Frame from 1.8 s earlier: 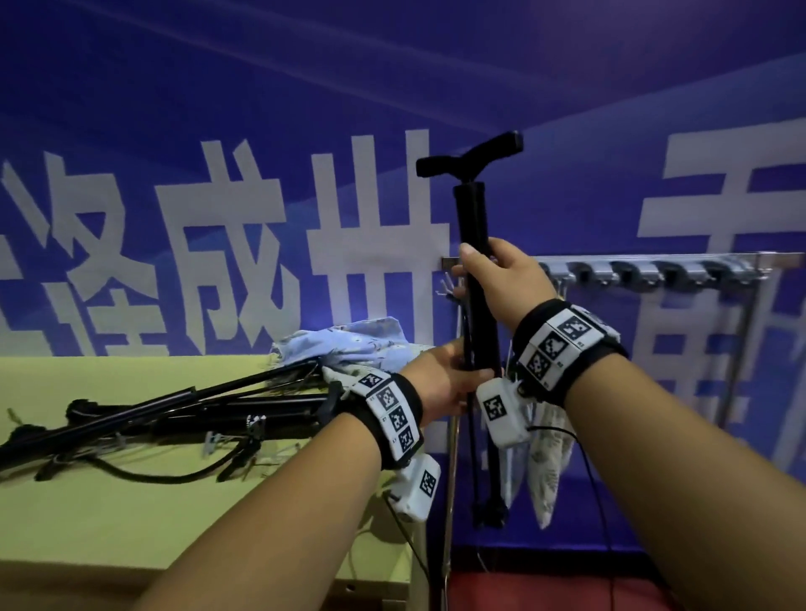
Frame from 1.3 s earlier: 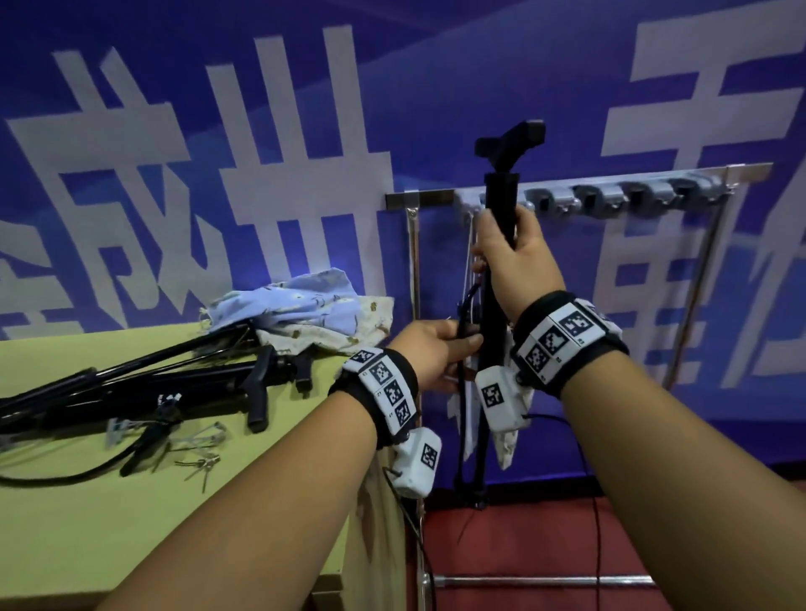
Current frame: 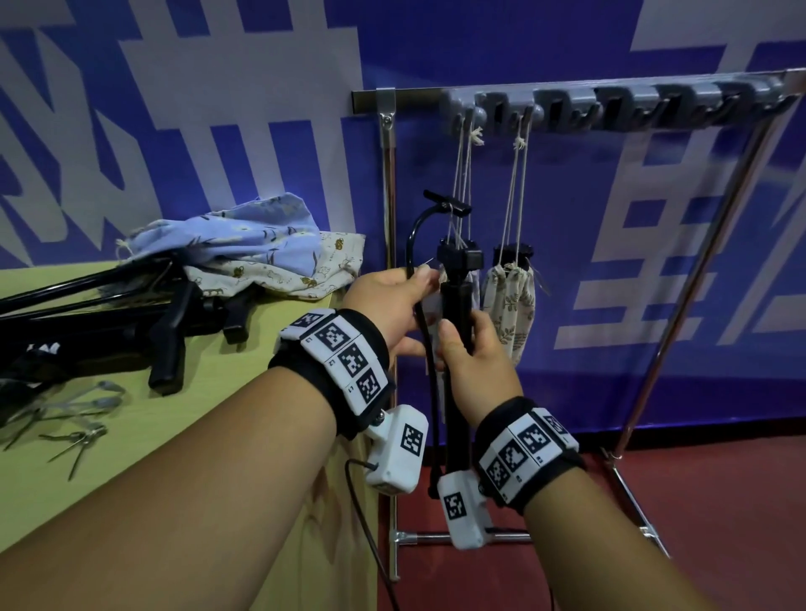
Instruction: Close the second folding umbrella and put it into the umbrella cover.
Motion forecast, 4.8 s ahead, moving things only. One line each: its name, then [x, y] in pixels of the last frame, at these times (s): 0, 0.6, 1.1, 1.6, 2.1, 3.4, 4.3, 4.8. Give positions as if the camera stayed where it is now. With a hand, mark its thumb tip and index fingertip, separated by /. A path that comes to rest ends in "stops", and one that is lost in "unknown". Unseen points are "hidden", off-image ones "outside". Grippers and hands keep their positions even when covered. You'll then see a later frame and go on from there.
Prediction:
black hand pump with hose: [456, 372] [456, 379] [464, 381] [452, 379] [452, 386] [432, 391] [491, 422] [465, 429]
left hand: [427, 269]/[441, 275] [417, 276]/[433, 278] [422, 271]/[437, 268] [440, 254]/[444, 238] [436, 258]/[448, 259] [464, 335]/[457, 330] [445, 339]/[454, 325] [406, 280]/[415, 256]
right hand: [444, 318]/[453, 305] [449, 314]/[453, 312] [461, 301]/[462, 301] [460, 302]/[433, 310] [455, 298]/[425, 324] [452, 304]/[459, 287] [457, 297]/[461, 321] [418, 238]/[432, 268]

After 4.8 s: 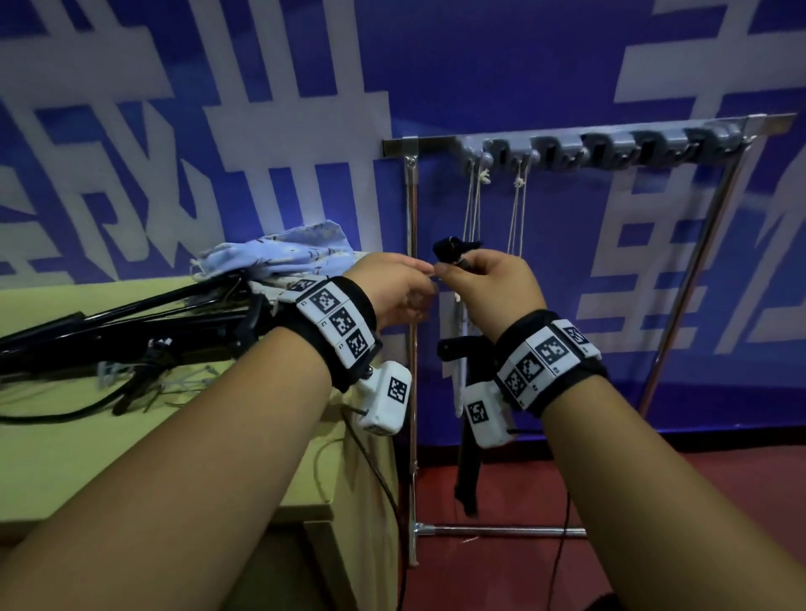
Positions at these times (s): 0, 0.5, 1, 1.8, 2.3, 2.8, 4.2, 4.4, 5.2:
black hand pump with hose: [474, 403] [398, 437] [337, 495] [354, 509] [346, 501] [398, 462] [479, 407] [476, 411] [487, 413]
small metal inflation needle: hidden hidden hidden hidden [199, 305] [334, 266] [452, 291] [450, 280] hidden
left hand: [430, 293]/[436, 275] [260, 291]/[265, 277] [161, 386]/[165, 382] [203, 414]/[159, 412] [195, 336]/[196, 309] [328, 260]/[339, 239] [452, 300]/[462, 286] [459, 297]/[462, 296] [459, 300]/[464, 305]
right hand: [438, 262]/[449, 285] [319, 233]/[359, 261] [214, 252]/[251, 283] [215, 288]/[256, 315] [247, 287]/[294, 311] [362, 253]/[361, 277] [488, 298]/[473, 315] [492, 303]/[481, 322] [494, 304]/[487, 305]

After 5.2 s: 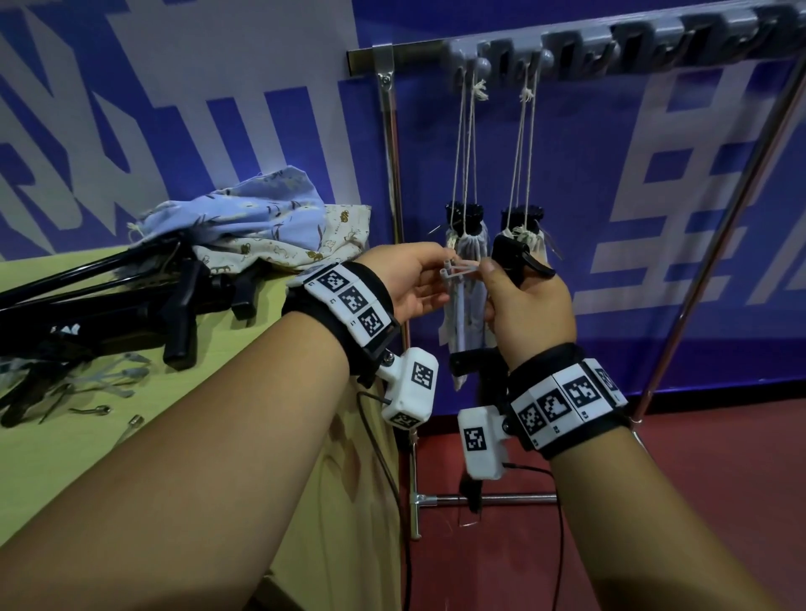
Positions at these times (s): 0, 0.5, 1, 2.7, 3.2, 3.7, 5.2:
black hand pump with hose: [489, 397] [483, 400] [477, 406] [436, 336] [426, 337] [426, 338] [458, 362]
light blue drawstring bag: [242, 212] [242, 212] [242, 212] [242, 212] [287, 217] [290, 220] [428, 328]
left hand: [450, 256]/[456, 262] [451, 258]/[461, 250] [481, 277]/[483, 261] [354, 178]/[351, 175] [253, 166]/[244, 180] [248, 195]/[237, 202] [424, 281]/[430, 285]
right hand: [494, 259]/[486, 261] [475, 268]/[468, 273] [462, 289]/[453, 295] [427, 207]/[429, 265] [396, 218]/[391, 250] [396, 221]/[396, 259] [435, 283]/[443, 285]

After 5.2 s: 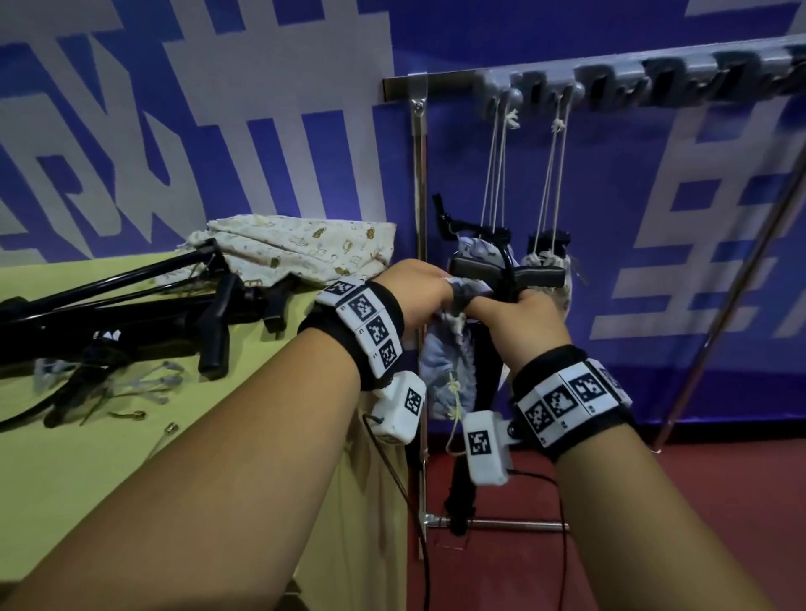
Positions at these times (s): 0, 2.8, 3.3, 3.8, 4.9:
black hand pump with hose: [482, 384] [510, 426] [536, 432] [550, 432] [573, 468]
light blue drawstring bag: [447, 346] [436, 351] [435, 358] [435, 355] [455, 375]
left hand: [451, 302]/[456, 306] [442, 272]/[425, 285] [412, 260]/[416, 270] [428, 268]/[421, 276] [451, 287]/[436, 303]
right hand: [462, 305]/[468, 307] [482, 337]/[472, 334] [488, 352]/[485, 342] [498, 358]/[492, 357] [485, 360]/[504, 375]

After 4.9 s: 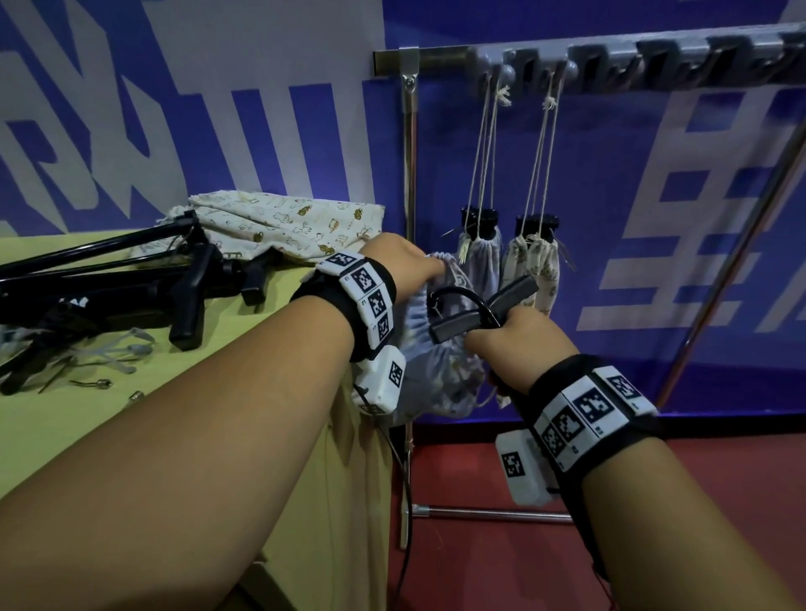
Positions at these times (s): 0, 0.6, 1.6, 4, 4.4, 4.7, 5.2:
black hand pump with hose: [554, 447] [519, 422] [502, 440] [475, 326] [467, 328] [451, 346] [439, 348]
light blue drawstring bag: [438, 353] [439, 349] [439, 340] [436, 387] [434, 392] [451, 409] [454, 411]
left hand: [437, 266]/[422, 283] [428, 282]/[451, 283] [474, 292]/[478, 283] [432, 278]/[425, 269] [416, 273]/[424, 266] unknown
right hand: [470, 339]/[488, 354] [478, 321]/[484, 343] [430, 337]/[444, 339] [451, 334]/[477, 343] [453, 343]/[472, 326] [468, 348]/[504, 375] [481, 307]/[476, 313]

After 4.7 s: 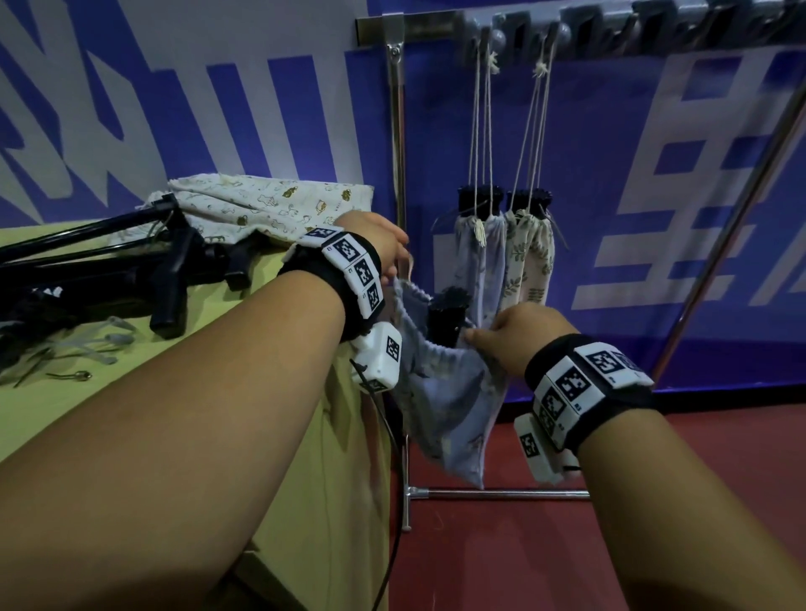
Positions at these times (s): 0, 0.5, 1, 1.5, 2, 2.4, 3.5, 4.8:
black hand pump with hose: [446, 328] [433, 330] [457, 321] [457, 320] [458, 315] [451, 318] [450, 315] [466, 367]
light blue drawstring bag: [447, 391] [451, 393] [454, 384] [448, 387] [457, 393] [455, 394] [453, 393] [474, 418]
right hand: [463, 329]/[500, 355] [475, 286]/[470, 293] [491, 279]/[472, 243] [483, 258]/[481, 240] [509, 236]/[474, 259] [535, 266]/[515, 260] [541, 307]/[513, 308] [503, 253]/[491, 263]

